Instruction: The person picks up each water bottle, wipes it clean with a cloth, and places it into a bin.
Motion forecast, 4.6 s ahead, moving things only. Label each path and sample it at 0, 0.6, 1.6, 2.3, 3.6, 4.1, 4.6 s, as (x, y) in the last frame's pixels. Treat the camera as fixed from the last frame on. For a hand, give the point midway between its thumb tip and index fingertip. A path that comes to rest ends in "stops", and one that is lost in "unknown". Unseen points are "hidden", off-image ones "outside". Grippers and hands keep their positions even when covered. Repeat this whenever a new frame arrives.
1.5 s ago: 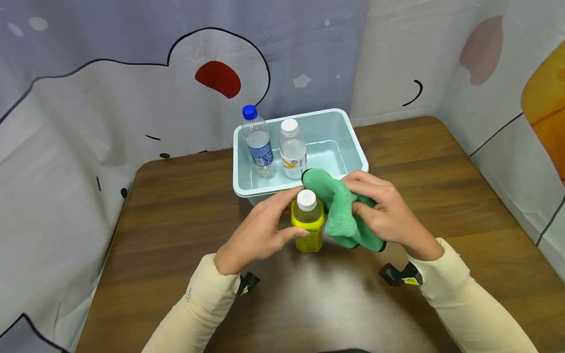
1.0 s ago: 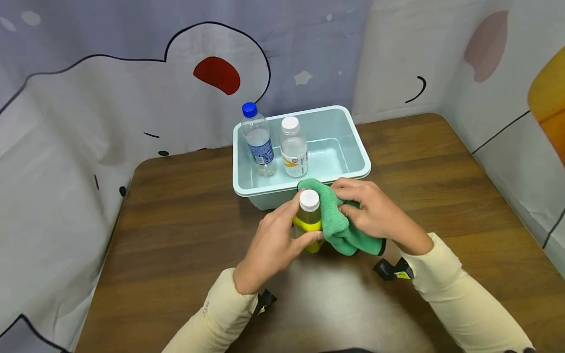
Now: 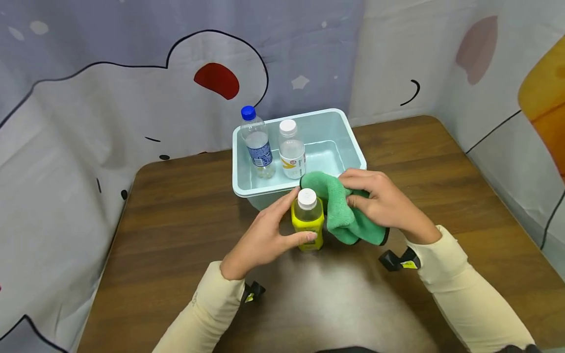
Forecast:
yellow-labeled bottle with white cap: (308, 223) (310, 225) (303, 224) (301, 227) (286, 221) (278, 218) (269, 215)
green cloth: (343, 210) (346, 232) (328, 207) (336, 231) (346, 231) (353, 228) (359, 228)
left hand: (306, 208) (305, 211) (294, 210) (308, 215) (285, 211) (276, 211) (267, 207)
right hand: (332, 197) (331, 214) (320, 195) (321, 212) (342, 214) (350, 210) (357, 208)

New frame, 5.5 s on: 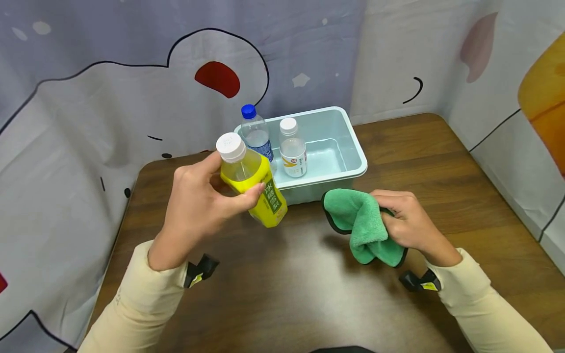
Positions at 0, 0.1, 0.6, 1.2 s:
yellow-labeled bottle with white cap: (254, 182) (253, 176) (250, 159) (246, 135)
left hand: (251, 174) (250, 170) (247, 150) (245, 124)

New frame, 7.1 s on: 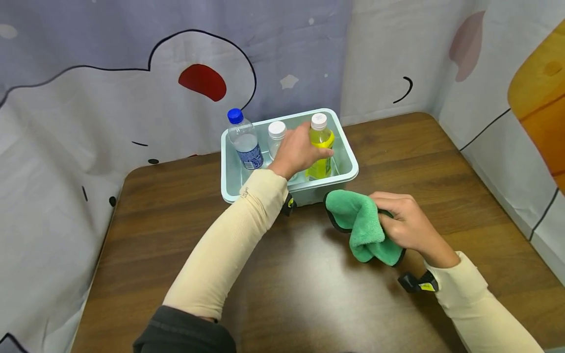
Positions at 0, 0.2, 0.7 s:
left hand: (321, 142) (321, 143) (305, 130)
right hand: (362, 210) (360, 210) (353, 204)

